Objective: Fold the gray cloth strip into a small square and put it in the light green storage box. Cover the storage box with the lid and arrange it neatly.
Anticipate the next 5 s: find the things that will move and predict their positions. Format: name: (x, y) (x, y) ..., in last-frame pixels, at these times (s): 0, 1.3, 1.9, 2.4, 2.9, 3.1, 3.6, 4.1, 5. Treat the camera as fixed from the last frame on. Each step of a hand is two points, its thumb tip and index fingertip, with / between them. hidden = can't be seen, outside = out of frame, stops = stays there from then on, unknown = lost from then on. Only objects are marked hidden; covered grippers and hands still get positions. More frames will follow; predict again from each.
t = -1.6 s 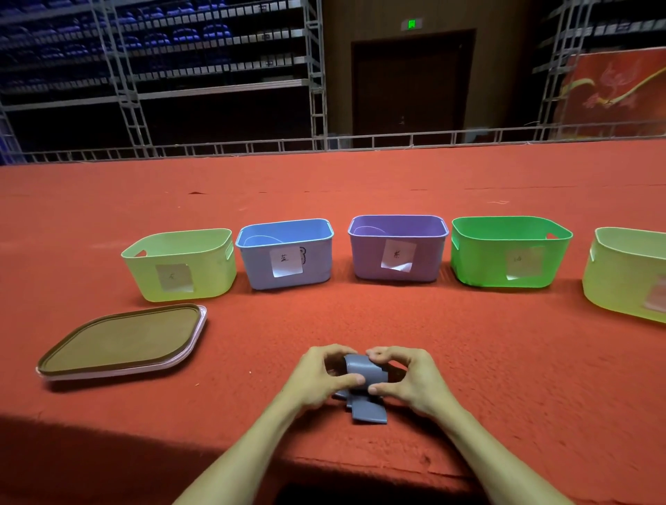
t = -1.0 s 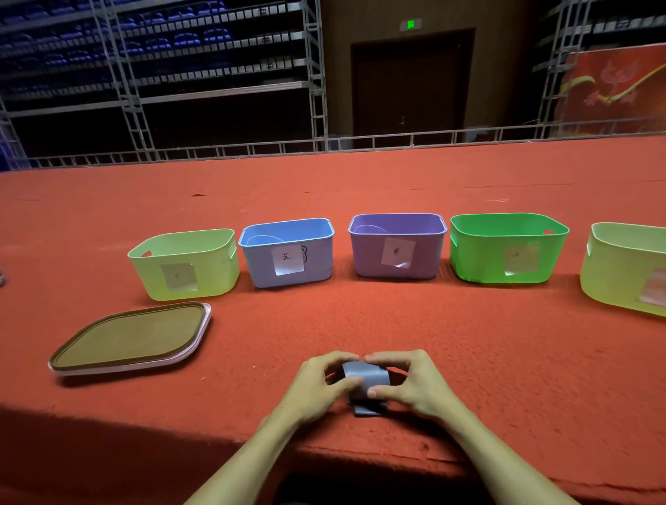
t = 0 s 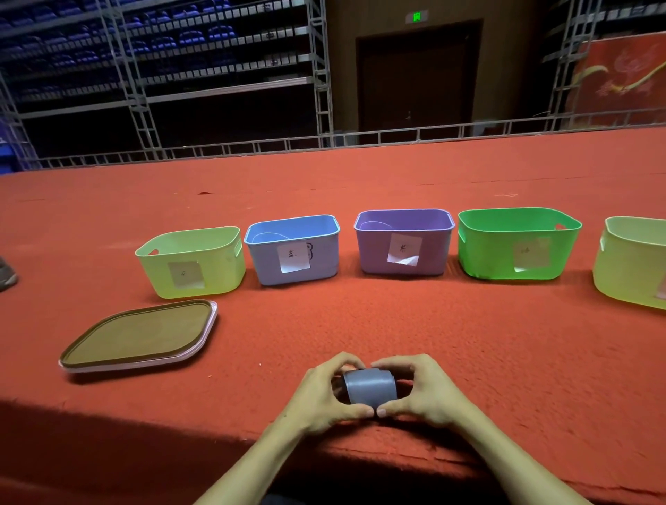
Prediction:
gray cloth strip: (370, 387) (204, 231) (197, 234) (191, 253) hidden hidden hidden hidden hidden
brown lid: (139, 333) (139, 333) (139, 333) (139, 333) (139, 333) (139, 333) (141, 331) (139, 326) (171, 208)
left hand: (373, 411)/(367, 368) (202, 244)/(197, 222) (195, 247)/(193, 228) (195, 247)/(195, 232) (163, 285)/(162, 269) (141, 318)/(139, 305) (120, 333)/(107, 325) (115, 323)/(105, 315) (140, 232)/(132, 214)
right hand: (376, 416)/(370, 367) (207, 245)/(209, 221) (200, 245)/(201, 227) (190, 244)/(200, 229) (190, 281)/(202, 269) (196, 314)/(209, 302) (187, 329)/(205, 310) (185, 320)/(202, 301) (212, 223)/(234, 213)

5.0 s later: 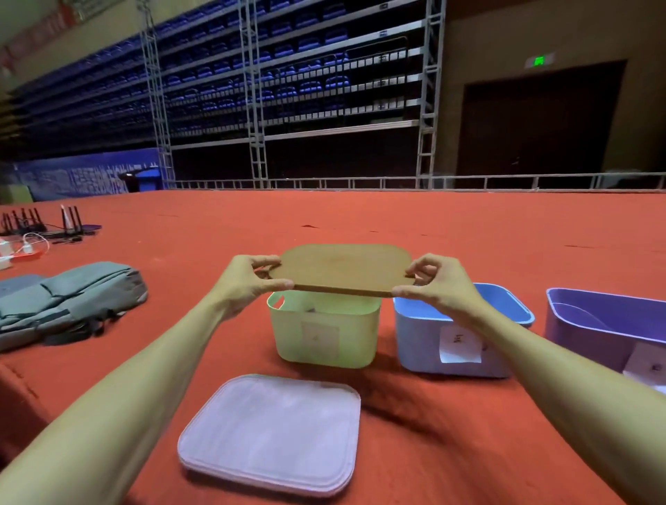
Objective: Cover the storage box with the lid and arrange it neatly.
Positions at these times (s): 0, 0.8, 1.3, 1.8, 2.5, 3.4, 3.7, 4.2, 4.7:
brown lid: (341, 268) (326, 295) stops
lavender lid: (274, 431) (274, 431) (274, 431) (274, 431) (274, 431) (294, 426) (312, 419) (392, 358) (472, 266)
left hand: (291, 288)/(281, 261) (281, 308)/(281, 292) (316, 285)/(302, 268) (317, 291)/(305, 280) (261, 371)/(245, 358) (258, 410)/(246, 389) (271, 393)/(253, 367) (341, 316)/(323, 334) (423, 277)/(392, 260)
right hand: (389, 294)/(406, 280) (356, 312)/(372, 300) (332, 298)/(355, 271) (339, 304)/(355, 286) (353, 386)/(368, 372) (351, 428)/(367, 392) (371, 416)/(386, 406) (455, 319)/(463, 345) (533, 282)/(539, 268)

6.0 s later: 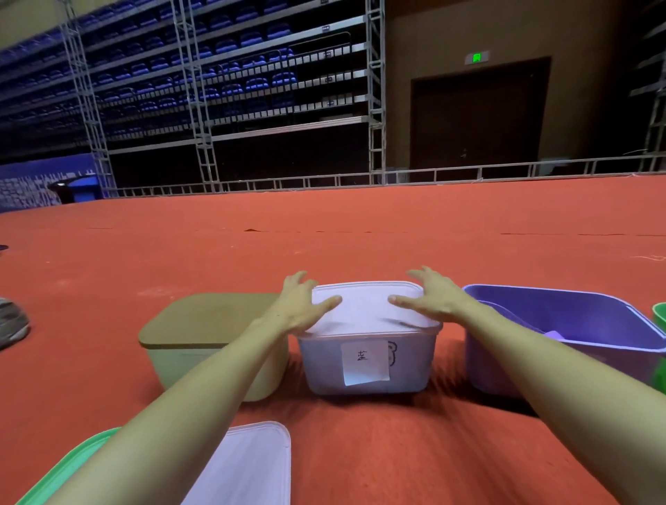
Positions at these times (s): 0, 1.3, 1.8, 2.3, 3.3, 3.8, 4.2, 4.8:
lavender lid: (245, 469) (245, 469) (231, 459) (230, 461) (428, 293) (538, 281) (530, 308) (530, 308)
left hand: (338, 297)/(316, 284) (277, 341)/(263, 334) (118, 495)/(97, 486) (122, 486)/(97, 492) (369, 306)/(355, 313) (513, 304)/(470, 288) (502, 332)/(465, 313) (531, 303)/(489, 275)
right hand: (388, 299)/(406, 271) (324, 359)/(338, 332) (262, 495)/(286, 450) (254, 487)/(278, 435) (566, 287)/(572, 311) (632, 327)/(633, 290) (603, 345)/(605, 311) (561, 317)/(577, 278)

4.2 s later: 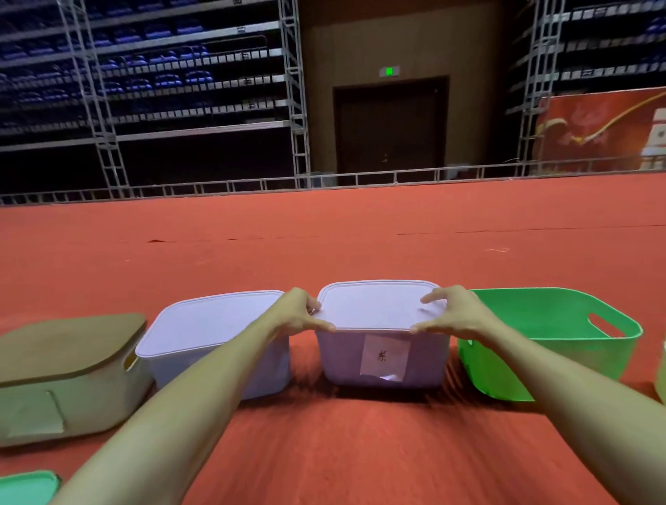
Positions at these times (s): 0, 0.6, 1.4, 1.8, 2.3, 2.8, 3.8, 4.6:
green lid: (26, 489) (26, 489) (26, 489) (26, 489) (26, 489) outside (151, 370) (452, 271)
left hand: (337, 329)/(305, 316) (367, 300)/(344, 277) (371, 313)/(347, 287) (335, 303)/(319, 288) (39, 476)/(36, 461) outside outside (444, 312)/(399, 304)
right hand: (408, 331)/(420, 303) (384, 311)/(408, 275) (380, 319)/(405, 288) (362, 308)/(381, 282) (112, 477)/(164, 434) outside/(33, 499) (63, 385)/(132, 401) (559, 308)/(562, 265)

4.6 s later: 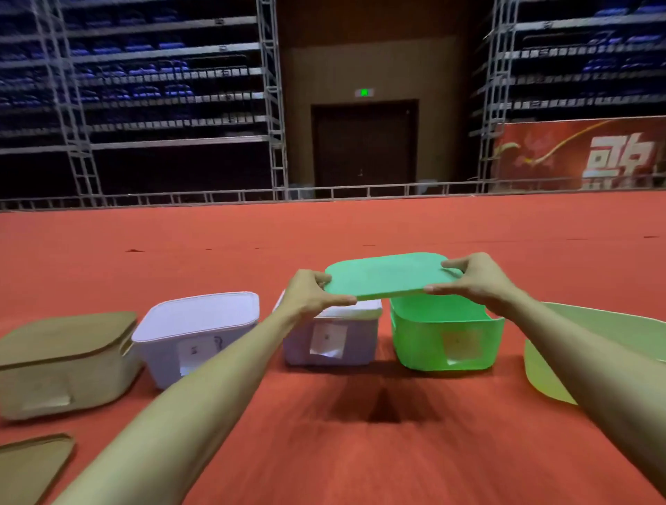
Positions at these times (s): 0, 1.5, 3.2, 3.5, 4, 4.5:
green lid: (390, 275) (448, 303) hidden hidden hidden hidden
brown lid: (29, 471) (29, 471) (29, 471) (21, 489) (50, 461) (154, 417)
left hand: (362, 298)/(335, 294) (435, 290)/(407, 285) outside outside outside (69, 434)/(41, 438)
right hand: (425, 293)/(444, 268) (465, 294)/(480, 280) (44, 466)/(89, 441) (1, 499)/(50, 450) (41, 448)/(80, 404) (162, 421)/(195, 421)

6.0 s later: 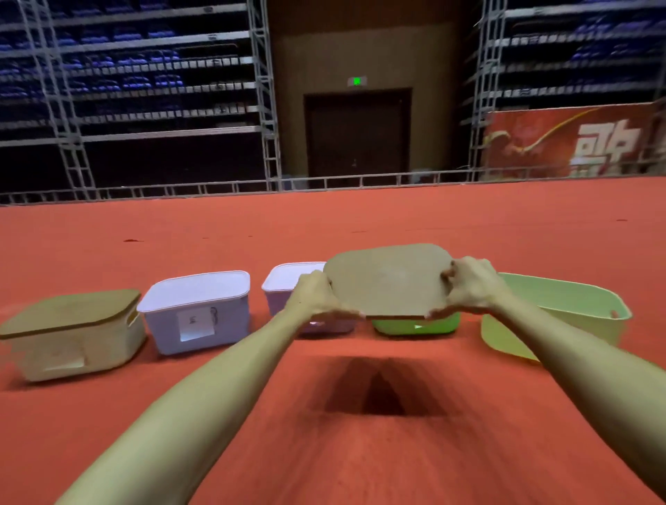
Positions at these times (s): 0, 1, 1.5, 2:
brown lid: (390, 280) (560, 288) (554, 294) (552, 297)
left hand: (371, 313)/(344, 301) (519, 297)/(500, 287) (544, 274)/(517, 262) (547, 296)/(518, 277)
right hand: (424, 314)/(460, 298) (592, 314)/(636, 315) (566, 285)/(591, 269) (555, 298)/(579, 282)

